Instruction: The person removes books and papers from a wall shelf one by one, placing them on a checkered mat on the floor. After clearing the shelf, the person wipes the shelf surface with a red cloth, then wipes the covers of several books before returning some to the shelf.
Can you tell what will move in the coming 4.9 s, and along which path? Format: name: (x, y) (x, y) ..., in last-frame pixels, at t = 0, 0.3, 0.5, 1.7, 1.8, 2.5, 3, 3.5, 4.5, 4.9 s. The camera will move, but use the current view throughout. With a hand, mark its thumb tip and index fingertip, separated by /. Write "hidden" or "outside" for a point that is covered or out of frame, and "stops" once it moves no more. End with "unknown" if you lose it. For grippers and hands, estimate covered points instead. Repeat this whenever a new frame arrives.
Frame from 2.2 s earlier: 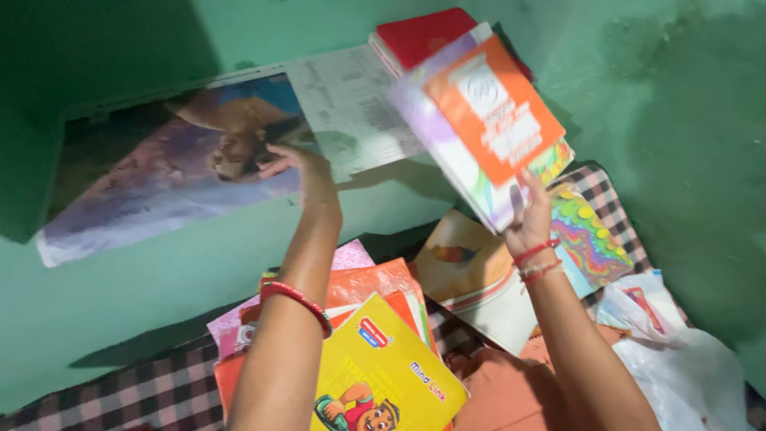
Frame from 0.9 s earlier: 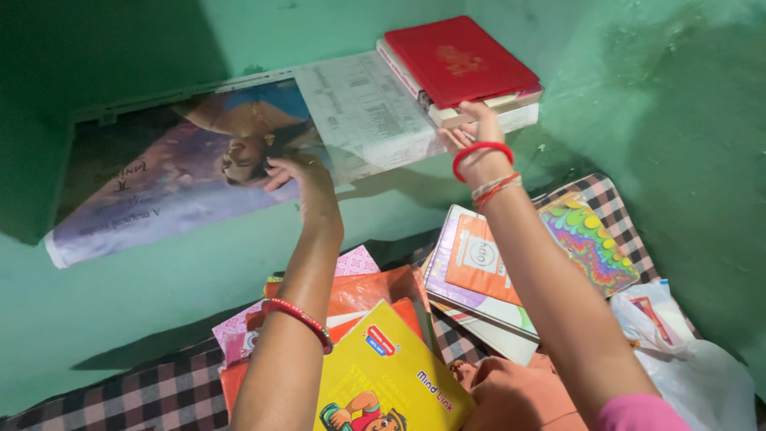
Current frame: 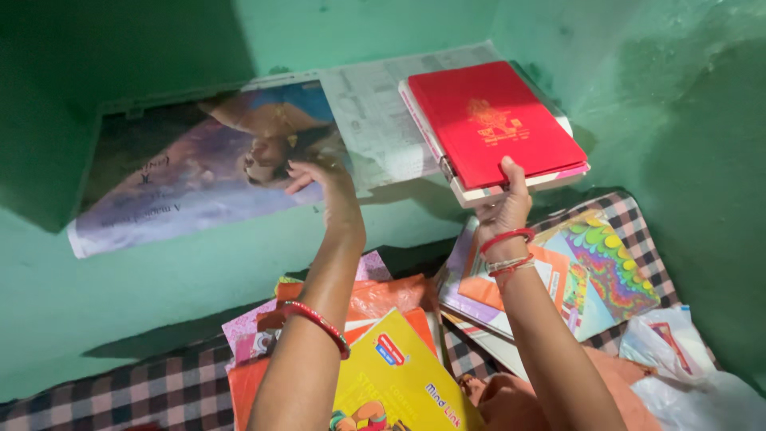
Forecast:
stack of books with red hardcover: (493, 126) (504, 141) (525, 188) (541, 277) stops
red cloth: hidden hidden outside outside outside outside (334, 212) (401, 134) (466, 112) (258, 143)
left hand: (311, 195)/(297, 167) (315, 195)/(314, 156) (308, 183)/(304, 161) (314, 212)/(289, 163) (281, 251)/(255, 211) (162, 402)/(144, 391) (326, 192)/(335, 192) (181, 159)/(160, 160) (169, 149)/(146, 156) (166, 149)/(144, 150)
right hand: (508, 162)/(501, 160) (516, 181)/(505, 168) (546, 234)/(536, 215) (462, 292)/(470, 275) (416, 300)/(419, 281) (312, 361)/(309, 340) (344, 212)/(344, 189) (405, 136)/(409, 132) (470, 132)/(476, 122) (245, 187)/(260, 165)

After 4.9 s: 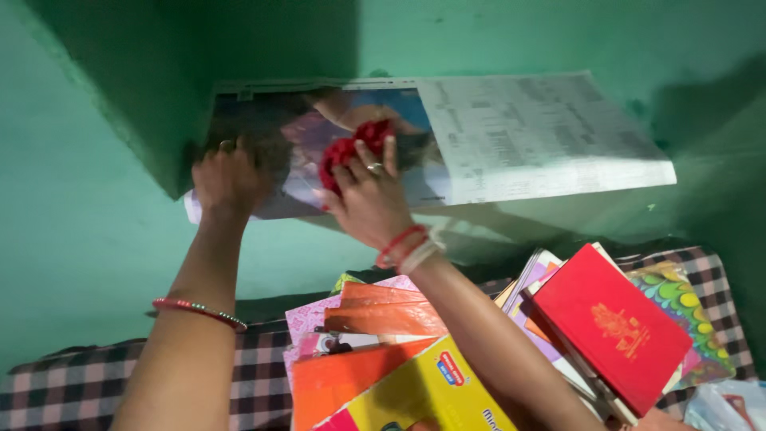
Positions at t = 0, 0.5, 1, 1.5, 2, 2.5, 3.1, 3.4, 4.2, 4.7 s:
red cloth: (356, 151) (608, 147) (381, 144) (588, 138) (513, 112) (422, 118) (561, 84) (599, 96) (513, 144) (411, 165)
left hand: (263, 147)/(244, 146) (342, 162)/(321, 132) (337, 161)/(317, 132) (378, 149)/(335, 127) (365, 158)/(334, 129) (384, 151)/(377, 120) (377, 143)/(372, 111) (377, 145)/(371, 113) (371, 145)/(344, 121) (404, 149)/(365, 123)
right hand: (329, 189)/(345, 170) (612, 148)/(618, 156) (355, 184)/(362, 155) (532, 151)/(542, 147) (482, 155)/(485, 148) (402, 168)/(407, 142) (533, 104)/(556, 85) (561, 111)/(594, 105) (468, 169)/(478, 154) (497, 139)/(526, 120)

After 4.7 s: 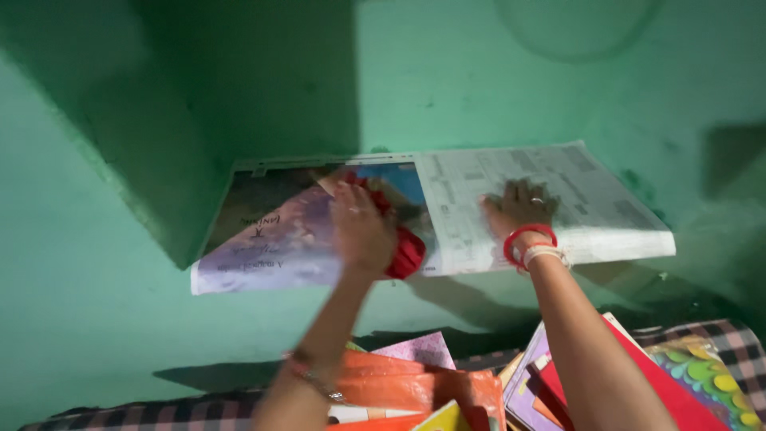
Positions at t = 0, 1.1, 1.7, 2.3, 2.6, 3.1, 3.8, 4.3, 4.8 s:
red cloth: (389, 233) (266, 193) (251, 261) (264, 317) (365, 169) (407, 232) (379, 225) (359, 219) (296, 233)
left hand: (392, 211)/(356, 186) (273, 176)/(247, 161) (263, 260)/(221, 240) (225, 285)/(232, 267) (296, 103)/(325, 87) (386, 200)/(382, 199) (398, 245)/(392, 221) (392, 227)/(370, 214) (300, 255)/(294, 250)

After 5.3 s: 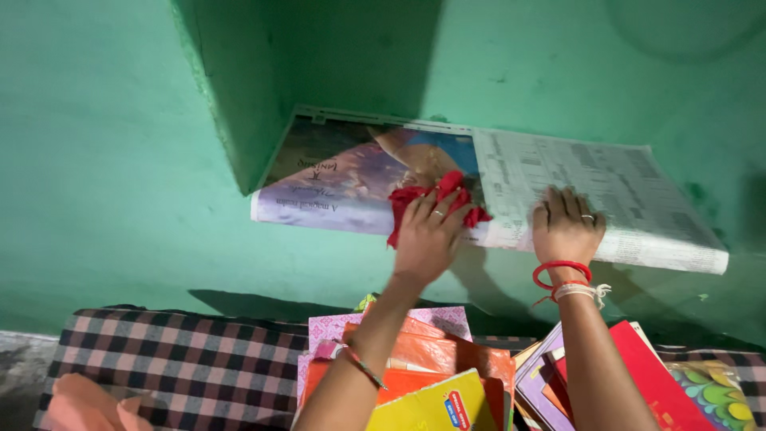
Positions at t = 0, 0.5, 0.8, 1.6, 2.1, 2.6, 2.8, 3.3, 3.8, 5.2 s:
red cloth: (433, 206) (294, 172) (442, 202) (440, 189) (411, 173) (646, 228) (545, 212) (555, 232) (498, 197) (546, 227)
left hand: (456, 232)/(463, 204) (310, 183)/(300, 172) (485, 229)/(479, 208) (389, 167)/(388, 162) (383, 162)/(378, 155) (406, 197)/(397, 171) (407, 195)/(397, 172) (405, 197)/(399, 171) (437, 183)/(420, 162) (425, 228)/(431, 193)
right hand: (544, 205)/(552, 193) (547, 205)/(552, 195) (544, 208)/(548, 195) (520, 196)/(537, 181) (409, 219)/(406, 207) (613, 222)/(655, 217) (510, 220)/(543, 214) (557, 250)/(562, 246) (447, 202)/(442, 186) (514, 215)/(540, 206)

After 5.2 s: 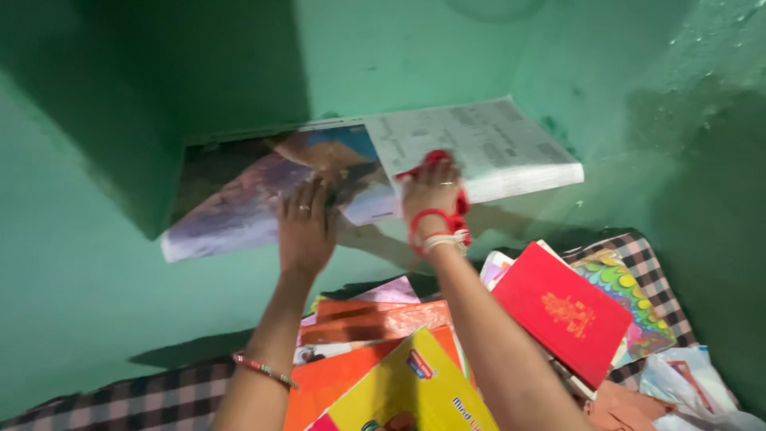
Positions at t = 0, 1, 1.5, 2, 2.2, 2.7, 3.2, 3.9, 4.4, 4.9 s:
red cloth: (436, 180) (272, 195) (367, 171) (215, 180) (234, 192) (482, 159) (476, 192) (242, 396) (337, 356) (420, 352)
yellow and red Mind Link book: (407, 389) (407, 389) (407, 389) (407, 389) (407, 389) (407, 389) (407, 389) (407, 389) (407, 389) (373, 412)
left hand: (329, 214)/(323, 181) (223, 292)/(212, 267) (201, 245)/(190, 215) (181, 256)/(170, 228) (197, 244)/(193, 216) (302, 226)/(282, 193) (307, 219)/(281, 176) (228, 389)/(221, 357) (338, 369)/(357, 350) (346, 415)/(314, 400)
right hand: (408, 178)/(428, 163) (274, 210)/(247, 176) (348, 139)/(361, 118) (207, 211)/(199, 192) (251, 214)/(230, 185) (484, 169)/(489, 147) (481, 181)/(484, 181) (263, 370)/(249, 364) (354, 360)/(345, 337) (419, 353)/(427, 341)

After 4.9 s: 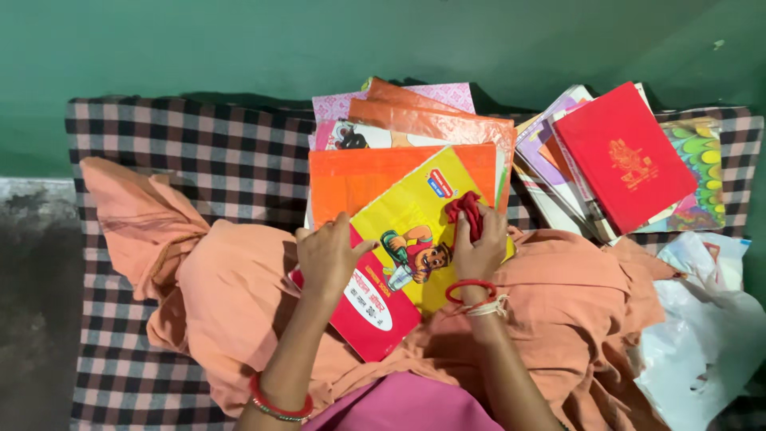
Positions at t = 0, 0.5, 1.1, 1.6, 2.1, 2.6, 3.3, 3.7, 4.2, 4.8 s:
red cloth: (467, 213) (408, 245) (380, 263) (371, 263) (373, 232) (397, 203) (365, 244) (430, 202) (472, 193) (443, 226)
yellow and red Mind Link book: (401, 251) (440, 179) (435, 197) (432, 206) (428, 212) (422, 206) (429, 207) (429, 220) (427, 208) (430, 205)
left hand: (378, 244)/(352, 222) (372, 183)/(360, 191) (372, 187)/(358, 194) (364, 191)/(357, 195) (346, 195)/(352, 178) (340, 196)/(345, 175) (330, 201)/(345, 181) (358, 202)/(347, 181) (352, 199)/(350, 187) (352, 196)/(353, 184)
right hand: (465, 215)/(477, 206) (400, 257)/(406, 234) (371, 282)/(364, 252) (356, 310)/(341, 272) (348, 273)/(357, 248) (371, 248)/(383, 231) (361, 288)/(359, 260) (401, 229)/(426, 205) (425, 217)/(449, 200) (408, 258)/(425, 242)

